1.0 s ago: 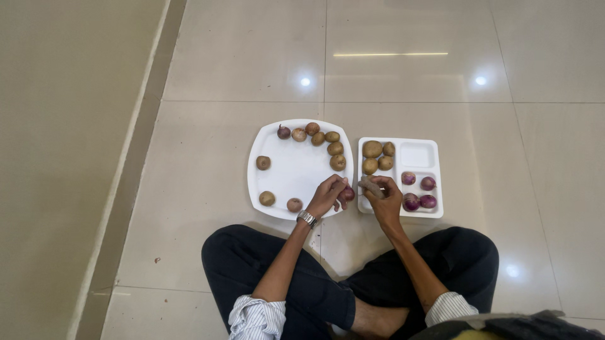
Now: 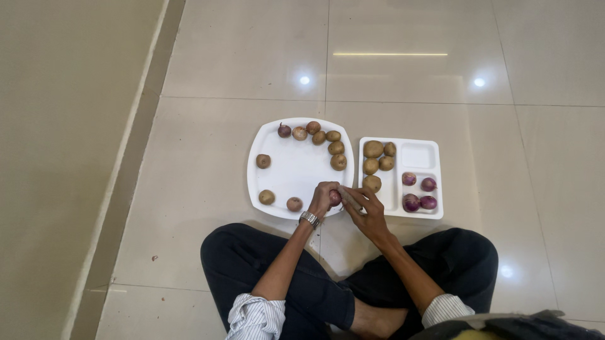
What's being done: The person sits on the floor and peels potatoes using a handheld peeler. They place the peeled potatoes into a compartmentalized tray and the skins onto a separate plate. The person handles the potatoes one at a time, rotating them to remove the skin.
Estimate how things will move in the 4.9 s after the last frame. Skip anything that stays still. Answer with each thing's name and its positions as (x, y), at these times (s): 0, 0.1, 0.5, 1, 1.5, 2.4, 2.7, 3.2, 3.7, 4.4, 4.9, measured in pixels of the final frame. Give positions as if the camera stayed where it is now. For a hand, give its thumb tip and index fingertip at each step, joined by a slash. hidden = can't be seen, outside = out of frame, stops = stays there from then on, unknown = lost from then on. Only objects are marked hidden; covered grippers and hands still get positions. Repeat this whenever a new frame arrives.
small red onion: (334, 196) (331, 197) (332, 196) (331, 195) (327, 191) (320, 165) (323, 165) (322, 165) (329, 168) (321, 163) (320, 161)
grey-brown handheld peeler: (349, 197) (347, 203) (347, 200) (341, 208) (356, 194) (344, 211) (345, 202) hidden hidden hidden hidden
left hand: (334, 185)/(334, 194) (334, 185)/(332, 194) (334, 183)/(335, 192) (331, 185)/(332, 192) (323, 178)/(326, 186) (317, 157)/(315, 160) (320, 160)/(322, 158) (318, 160)/(318, 158) (323, 159)/(322, 157) (314, 157)/(320, 155) (313, 153)/(319, 151)
right hand: (344, 203)/(344, 186) (341, 209)/(342, 189) (342, 206)/(343, 186) (336, 214)/(335, 193) (348, 194)/(351, 177) (341, 217)/(341, 204) (344, 203)/(344, 192) (290, 234)/(289, 221) (288, 239)/(289, 227) (296, 237)/(299, 224) (299, 227)/(300, 212)

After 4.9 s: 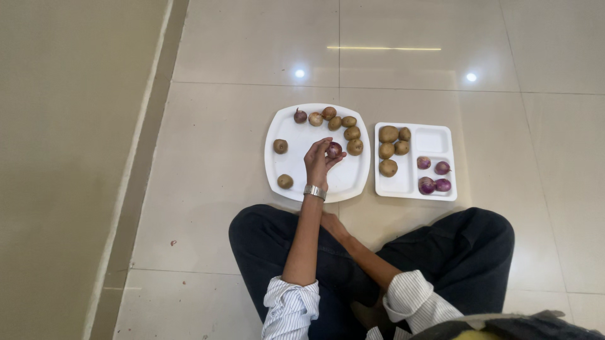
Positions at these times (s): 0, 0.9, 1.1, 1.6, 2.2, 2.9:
small red onion: (334, 149) (358, 180) (358, 185) (356, 180) (365, 181) (361, 183)
left hand: (327, 142)/(332, 139) (357, 170)/(360, 171) (359, 174)/(357, 177) (358, 170)/(358, 175) (365, 173)/(363, 179) (368, 173)/(363, 177)
right hand: (312, 217)/(312, 202) (378, 186)/(381, 182) (372, 191)/(375, 184) (369, 191)/(375, 175) (374, 185)/(376, 178) (368, 190)/(375, 180)

